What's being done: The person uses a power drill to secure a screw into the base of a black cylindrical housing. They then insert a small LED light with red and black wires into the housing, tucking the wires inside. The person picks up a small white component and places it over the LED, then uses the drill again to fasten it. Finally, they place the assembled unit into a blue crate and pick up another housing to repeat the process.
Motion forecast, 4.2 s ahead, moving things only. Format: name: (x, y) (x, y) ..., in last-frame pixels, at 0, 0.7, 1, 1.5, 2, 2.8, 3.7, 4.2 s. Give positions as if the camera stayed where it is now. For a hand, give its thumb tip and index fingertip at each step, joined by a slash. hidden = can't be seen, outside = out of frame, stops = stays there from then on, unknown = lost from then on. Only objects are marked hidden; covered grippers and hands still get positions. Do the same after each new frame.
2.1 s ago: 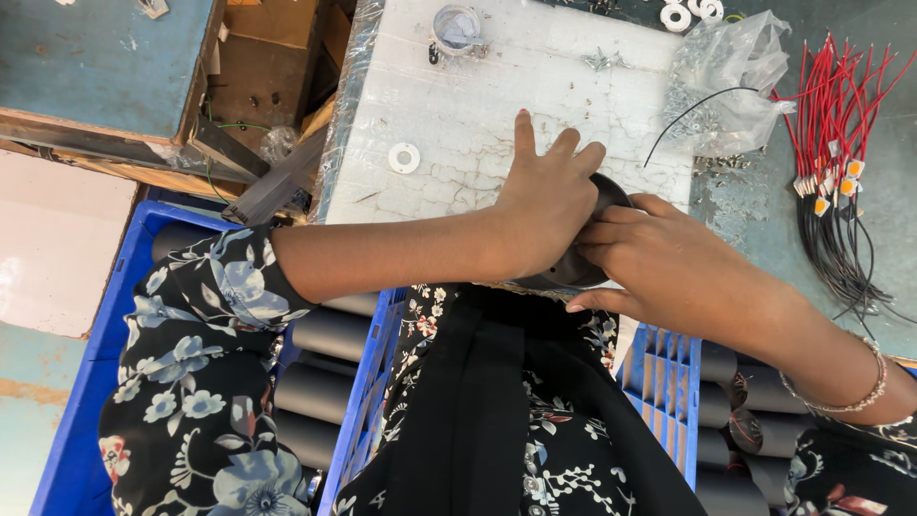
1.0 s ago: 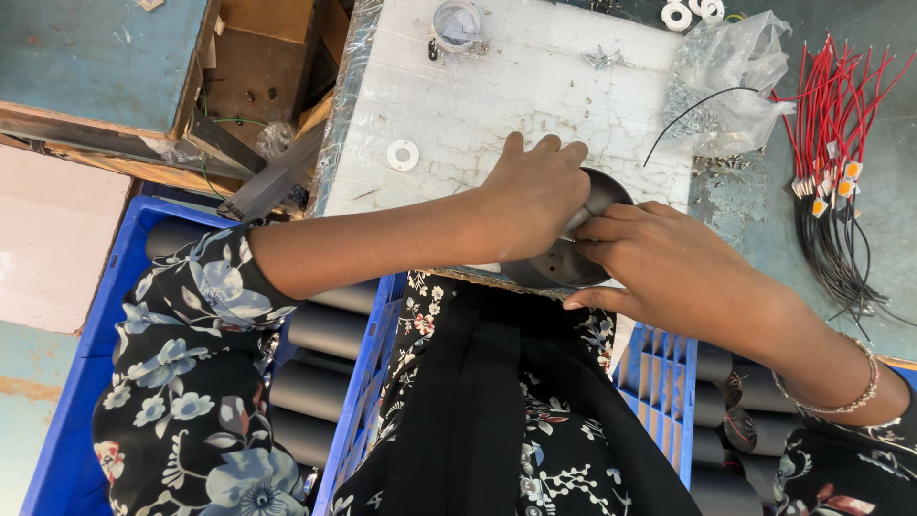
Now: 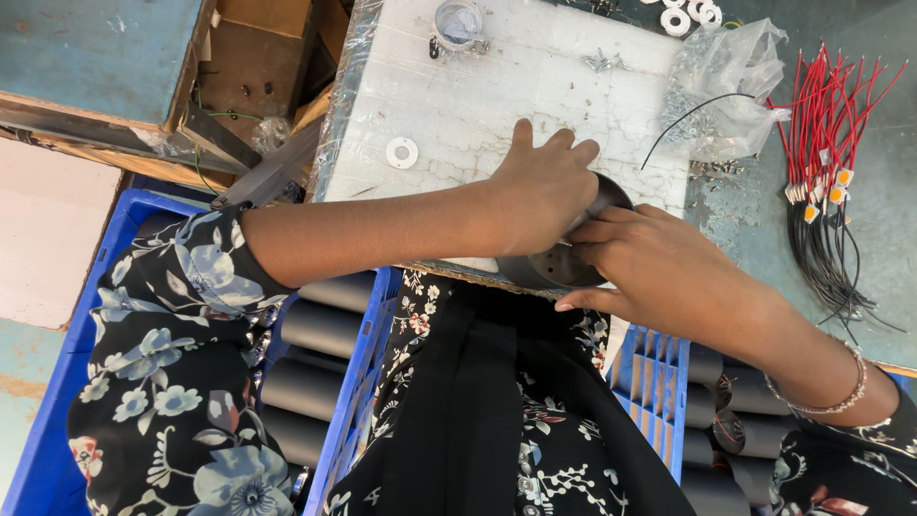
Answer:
right hand: (563, 308)/(577, 260) (568, 307)/(583, 258) (565, 310)/(575, 259) (564, 312)/(573, 261) (566, 315)/(570, 261) (560, 329)/(587, 264) (568, 321)/(572, 261) (567, 310)/(578, 262)

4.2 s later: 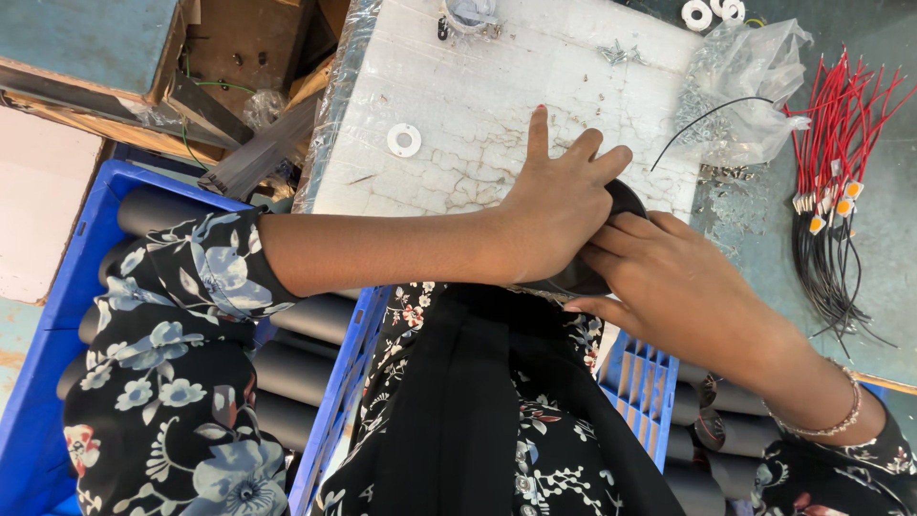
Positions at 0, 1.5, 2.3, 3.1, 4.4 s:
black cylindrical lamp housing: (585, 239) (582, 258) (567, 251) (564, 255) (569, 273)
white plastic LED holder ring: hidden (697, 21) (623, 212) (561, 248) (569, 264)
left hand: (566, 232)/(563, 218) (547, 321)/(542, 199) (541, 308)/(520, 194) (546, 319)/(524, 191) (540, 249)/(545, 245)
right hand: (577, 314)/(589, 264) (714, 15)/(710, 17) (621, 237)/(629, 202) (570, 274)/(567, 233) (542, 312)/(553, 230)

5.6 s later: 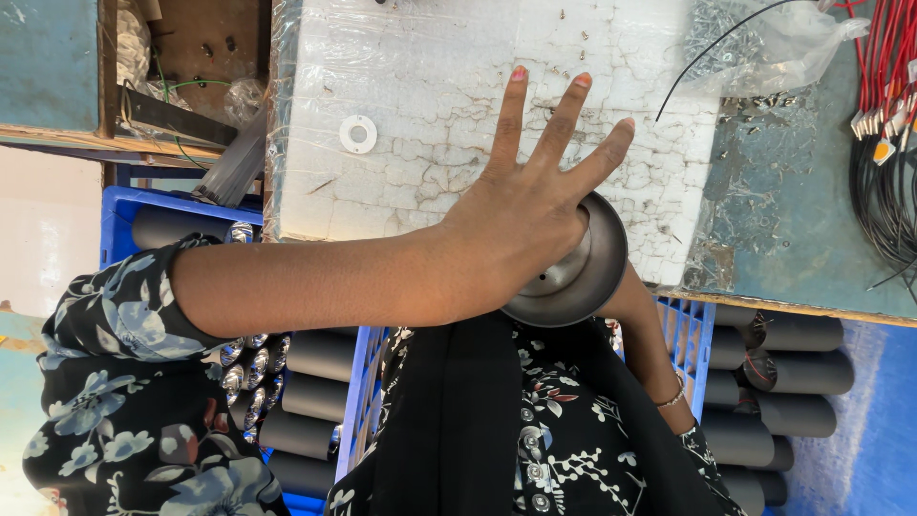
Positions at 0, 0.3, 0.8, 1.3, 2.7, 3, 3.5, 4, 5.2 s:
black cylindrical lamp housing: (562, 258) (561, 259) (560, 263) (562, 264) (553, 262) (566, 256) (569, 249) (572, 235) (581, 232)
left hand: (519, 236)/(512, 236) (518, 237)/(514, 238) (517, 242)/(515, 246) (525, 239)/(524, 244) (523, 240)/(521, 241) (539, 235)/(534, 236) (529, 236)/(533, 232) (533, 231)/(539, 206) (552, 226)/(551, 219)
right hand: (562, 298)/(571, 238) (562, 298)/(571, 240) (558, 303)/(567, 238) (533, 293)/(543, 208) (543, 299)/(555, 200) (544, 297)/(553, 202) (559, 287)/(562, 195) (566, 270)/(555, 177) (790, 108)/(802, 95)

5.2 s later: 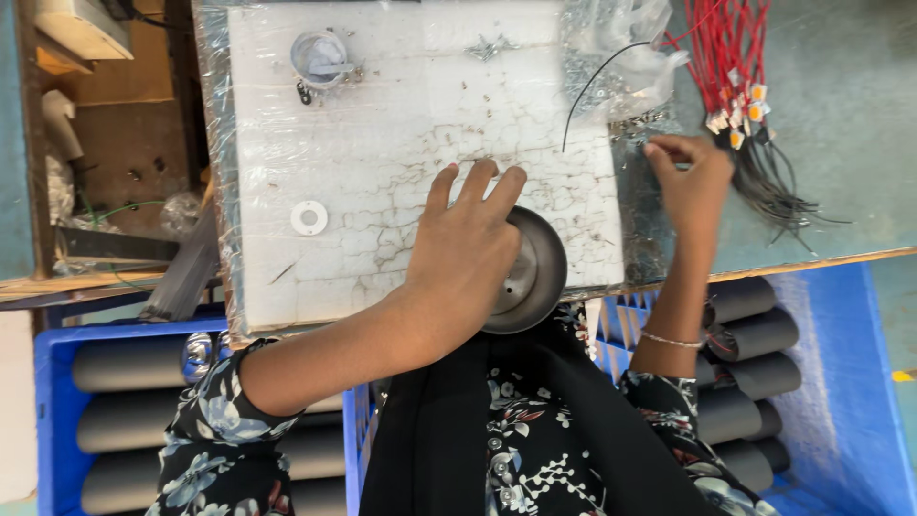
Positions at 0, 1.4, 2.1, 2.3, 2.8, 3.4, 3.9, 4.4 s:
black cylindrical lamp housing: (509, 271) (539, 264) (542, 265) (542, 263) (547, 258) (541, 248) (537, 235) (543, 232)
green electric screwdriver: hidden hidden hidden hidden outside outside (721, 220) (696, 223)
left hand: (483, 269)/(480, 264) (515, 272)/(515, 254) (517, 283)/(513, 262) (518, 280)/(514, 260) (522, 274)/(518, 253) (520, 265)/(517, 237) (515, 253)/(511, 227) (519, 246)/(524, 222)
right hand: (655, 147)/(661, 136) (579, 32)/(565, 16) outside outside outside outside outside/(742, 150) outside/(685, 157)

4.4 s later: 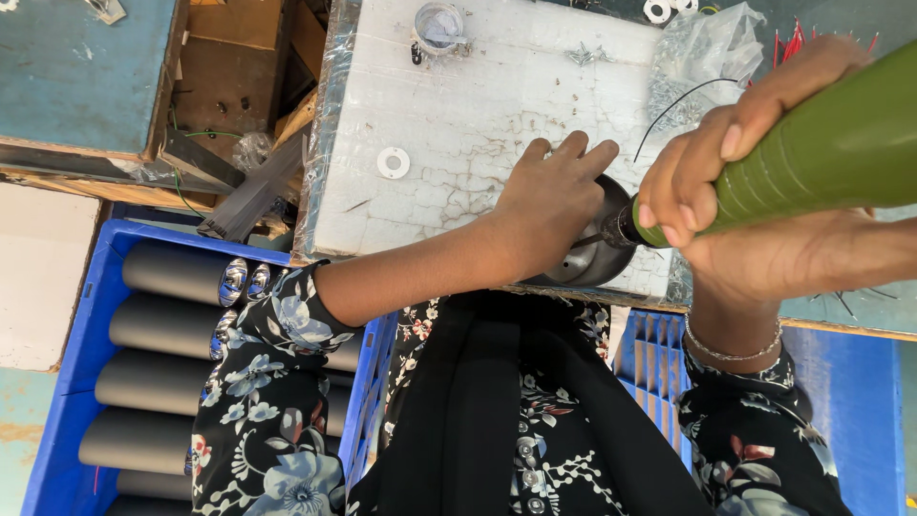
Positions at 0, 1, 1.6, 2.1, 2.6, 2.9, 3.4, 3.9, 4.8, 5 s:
black cylindrical lamp housing: (582, 232) (548, 234) (548, 234) (548, 234) (548, 234) (548, 234) (548, 234) (560, 231) (560, 240) (557, 242)
green electric screwdriver: (759, 179) (832, 120) (812, 133) (797, 113) (784, 96) (777, 94) (759, 102) (751, 122) (731, 139) (728, 152)
small silver screw: hidden hidden hidden (546, 187) (560, 197) (561, 188) (561, 186) (561, 201) hidden hidden
left hand: (560, 239)/(569, 217) (562, 179)/(572, 171) (564, 101)/(559, 97) (542, 198)/(552, 178) (556, 214)/(558, 193) (559, 205)/(559, 183) (563, 200)/(558, 183) (581, 298)/(494, 190) (518, 306)/(522, 266) (515, 305)/(486, 264)
right hand: outside/(749, 140) outside outside unknown

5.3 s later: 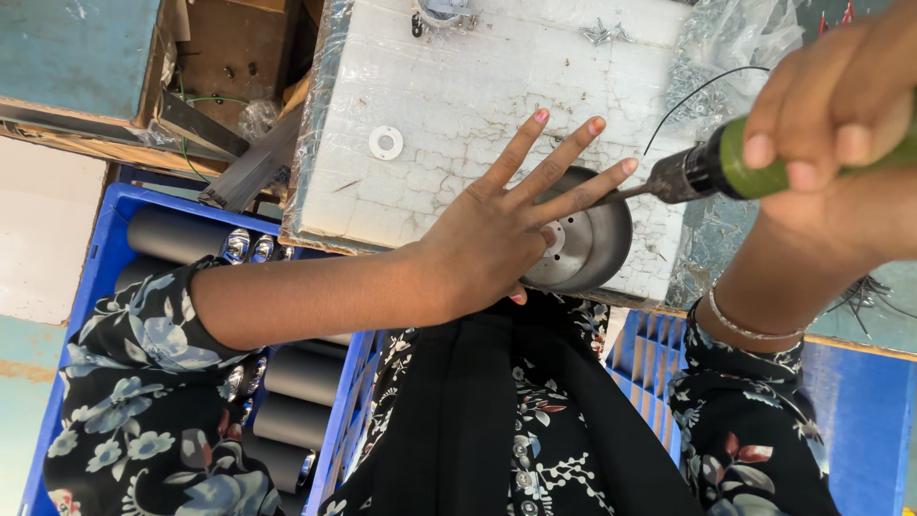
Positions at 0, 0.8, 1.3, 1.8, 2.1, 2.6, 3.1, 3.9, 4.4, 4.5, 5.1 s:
green electric screwdriver: (759, 158) (761, 165) (755, 152) (757, 129) (760, 126) (778, 131) (791, 155) (793, 163) (787, 167) (785, 167) (768, 167)
left hand: (518, 295)/(484, 253) (517, 298)/(488, 262) (516, 295)/(491, 258) (512, 295)/(489, 254) (516, 301)/(500, 253) (517, 311)/(532, 263) (526, 313)/(493, 266) (530, 310)/(523, 255) (516, 312)/(524, 249) (515, 311)/(520, 248) (519, 299)/(498, 264)
right hand: outside/(870, 152) outside/(790, 121) outside/(765, 106) outside/(731, 95) outside/(731, 98) outside/(784, 85) outside/(806, 104) outside/(806, 110) outside/(808, 114) outside/(804, 113) outside/(763, 127)

